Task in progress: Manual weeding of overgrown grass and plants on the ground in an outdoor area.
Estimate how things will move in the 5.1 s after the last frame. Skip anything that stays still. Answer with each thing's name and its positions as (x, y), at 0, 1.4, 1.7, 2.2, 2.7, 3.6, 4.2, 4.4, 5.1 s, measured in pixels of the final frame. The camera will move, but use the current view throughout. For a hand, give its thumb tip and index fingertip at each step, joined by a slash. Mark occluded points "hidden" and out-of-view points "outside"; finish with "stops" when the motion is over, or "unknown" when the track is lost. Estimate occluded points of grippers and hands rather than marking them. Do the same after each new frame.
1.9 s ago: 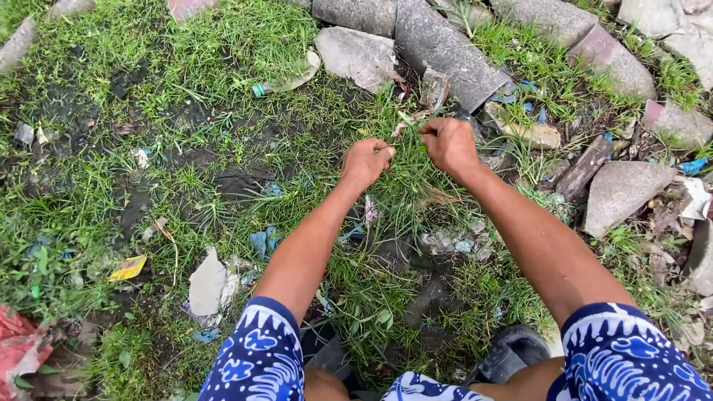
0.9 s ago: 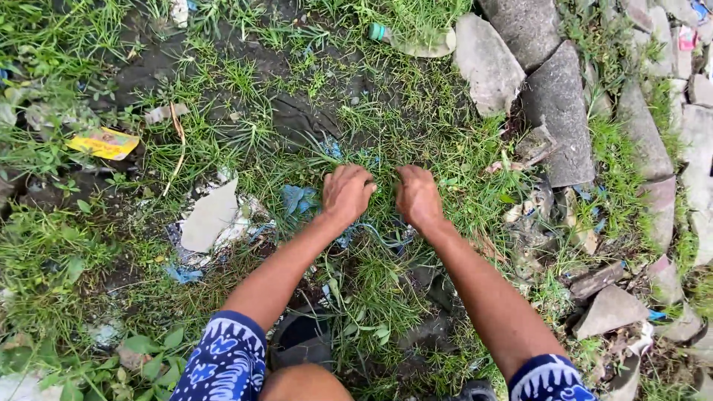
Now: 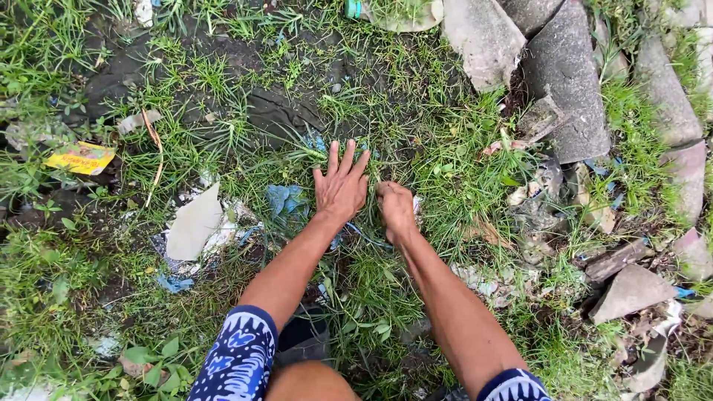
bunch of long green grass: (381, 198) (385, 193) (382, 186) (374, 148) (481, 201) (544, 199) (513, 206) (513, 206) hidden
left hand: (365, 179)/(367, 152) (361, 176)/(368, 149) (358, 174)/(368, 148) (358, 173)/(360, 149) (362, 168)/(367, 142) (473, 172)/(467, 143) (357, 147)/(359, 141) (298, 165)/(303, 156) (287, 172)/(294, 166)
right hand: (382, 185)/(374, 190) (406, 166)/(397, 176) (400, 160)/(395, 171) (387, 118)/(377, 126) (483, 208)/(472, 227) (503, 193)/(511, 184) (465, 193)/(468, 179) (409, 192)/(405, 182) (334, 174)/(330, 167)

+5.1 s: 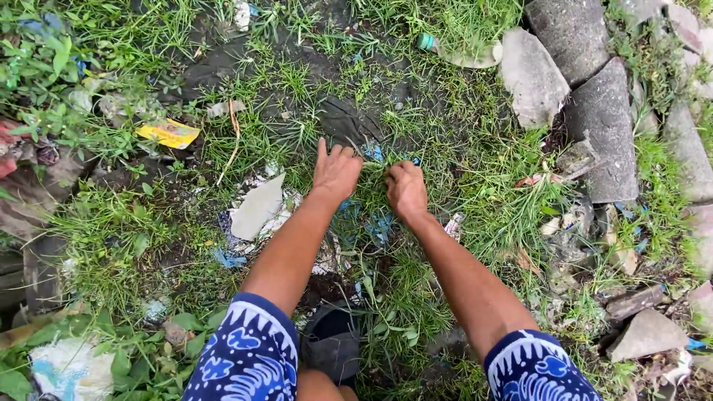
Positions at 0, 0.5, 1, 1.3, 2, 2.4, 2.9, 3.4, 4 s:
thin grass blades: (377, 167) (392, 167) (409, 174) (415, 195) (483, 224) (540, 226) hidden hidden hidden
left hand: (348, 174)/(354, 169) (347, 167)/(352, 165) (368, 181)/(389, 158) (370, 185)/(390, 163) (464, 211)/(462, 204) (523, 227)/(521, 222) (455, 180)/(458, 173) (407, 205)/(413, 186) (397, 205)/(408, 185)
right hand: (389, 181)/(386, 174) (417, 167)/(412, 166) (415, 168)/(412, 171) (421, 189)/(416, 190) (496, 224)/(490, 219) (558, 232)/(555, 223) (524, 227)/(527, 216) (426, 208)/(437, 189) (418, 204)/(423, 205)

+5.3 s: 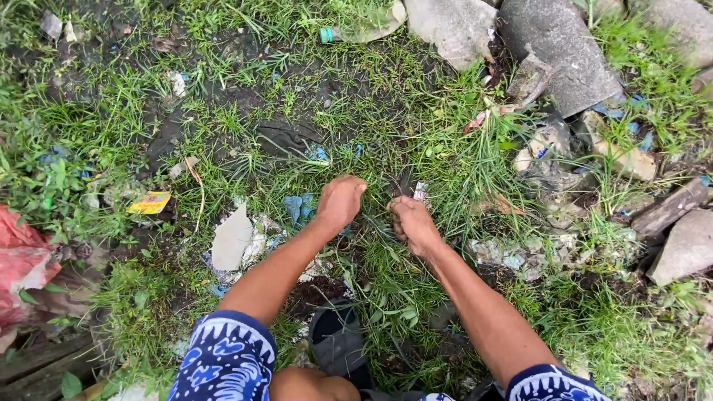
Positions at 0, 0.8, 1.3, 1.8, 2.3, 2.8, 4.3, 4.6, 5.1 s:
small tuft of grass: (392, 209) (509, 158) hidden hidden hidden hidden hidden hidden hidden
tuft of green weeds: hidden hidden hidden hidden (365, 227) (370, 229) (357, 216) (364, 227) (343, 214)
left hand: (362, 189)/(361, 192) (485, 155)/(494, 143) (483, 148)/(486, 140) (361, 194)/(366, 186) (350, 227)/(352, 220) (361, 223)/(357, 232) (353, 222)/(355, 201) (349, 221)/(356, 199) (349, 225)/(350, 203)
right hand: (392, 206)/(391, 211) (530, 153)/(522, 140) (515, 156)/(516, 147) (389, 221)/(386, 211) (377, 220)/(375, 211) (371, 236)/(378, 230) (360, 203)/(355, 209) (371, 214)/(368, 219) (344, 207)/(342, 214)

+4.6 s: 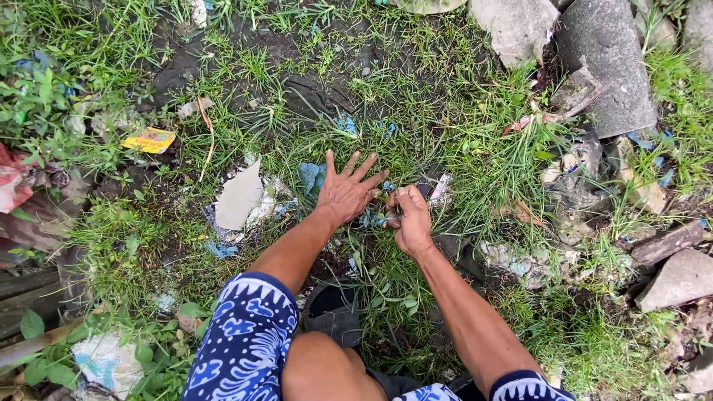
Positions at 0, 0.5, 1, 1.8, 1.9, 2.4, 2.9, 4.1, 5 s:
tuft of green weeds: (392, 203) (375, 186) (392, 205) (493, 191) (515, 184) (586, 158) hidden hidden hidden
thin blue plastic strip: (379, 221) (368, 218) (384, 230) (466, 193) (478, 186) (463, 192) (448, 198) stops
left hand: (376, 193)/(386, 172) (375, 198)/(378, 174) (376, 200)/(381, 175) (452, 212)/(455, 194) (460, 203)/(460, 203) (565, 180)/(571, 173) (441, 118)/(442, 113) (350, 169)/(349, 143) (346, 165)/(350, 159)
right hand: (401, 190)/(398, 195) (377, 178)/(372, 185) (404, 190)/(403, 201) (511, 177)/(503, 179) (529, 172)/(520, 173) (594, 157)/(587, 150) (559, 168)/(560, 163) (372, 153)/(368, 152) (364, 163)/(353, 156)

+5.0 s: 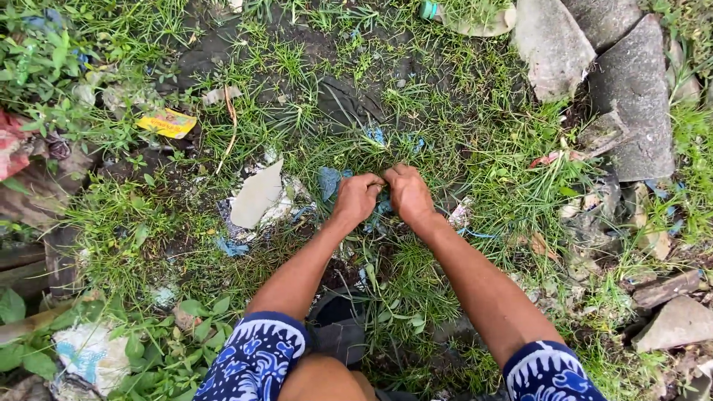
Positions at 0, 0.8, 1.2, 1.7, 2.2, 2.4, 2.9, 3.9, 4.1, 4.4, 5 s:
small bunch of grass: (384, 182) (446, 202) (571, 174) (589, 180) hidden hidden hidden hidden hidden hidden hidden
clump of grass: hidden hidden hidden hidden hidden hidden (384, 188) (387, 200) (392, 201) (394, 197) (406, 195)
left hand: (379, 186)/(382, 180) (434, 199)/(436, 192) (536, 166)/(548, 168) (577, 172)/(575, 171) (469, 165)/(469, 159) (391, 178)/(385, 177) (370, 182)/(372, 177) (361, 200)/(364, 198) (362, 213)/(365, 211) (365, 209)/(363, 217) (378, 217)/(373, 226)
right hand: (395, 185)/(386, 177) (461, 208)/(455, 201) (596, 190)/(587, 177) (607, 187)/(604, 182) (526, 201)/(521, 194) (454, 208)/(452, 201) (393, 176)/(388, 195) (401, 195)/(400, 204) (394, 190)/(410, 178) (402, 187)/(402, 200) (406, 188)/(415, 181)

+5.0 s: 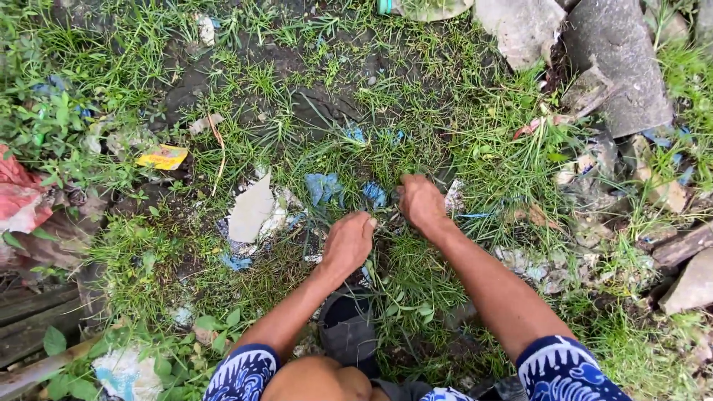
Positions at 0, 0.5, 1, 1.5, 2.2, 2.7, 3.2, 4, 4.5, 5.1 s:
clump of grass: (398, 195) (454, 209) (567, 153) hidden hidden hidden hidden hidden hidden hidden
long grass blades: hidden hidden hidden hidden (335, 130) (355, 159) (363, 169) (362, 138) (375, 164) (428, 180)
left hand: (370, 221)/(368, 231) (444, 216)/(441, 220) (531, 152)/(541, 148) (440, 126)/(447, 124) (318, 135)/(320, 116) (352, 168)/(352, 161) (338, 159)/(341, 154) (348, 161)/(345, 131) (350, 164)/(345, 135) (404, 181)/(404, 152)
right hand: (397, 188)/(406, 180) (451, 198)/(441, 203) (567, 158)/(564, 151) (548, 179)/(545, 173) (396, 158)/(394, 150) (367, 145)/(359, 159) (370, 166)/(364, 169) (367, 115)/(361, 122) (386, 143)/(382, 154) (444, 178)/(436, 175)

